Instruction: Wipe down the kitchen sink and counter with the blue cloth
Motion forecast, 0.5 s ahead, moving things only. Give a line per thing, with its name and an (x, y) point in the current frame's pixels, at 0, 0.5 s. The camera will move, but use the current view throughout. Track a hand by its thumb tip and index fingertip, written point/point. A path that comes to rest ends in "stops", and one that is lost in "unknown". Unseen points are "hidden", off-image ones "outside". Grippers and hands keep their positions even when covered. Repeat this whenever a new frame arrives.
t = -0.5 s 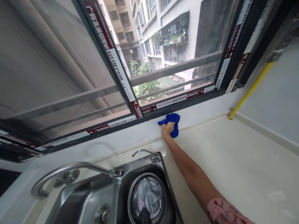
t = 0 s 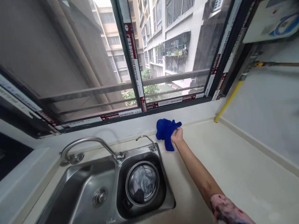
blue cloth: (167, 132) (168, 150)
right hand: (173, 126)/(173, 125) (183, 137)/(179, 138)

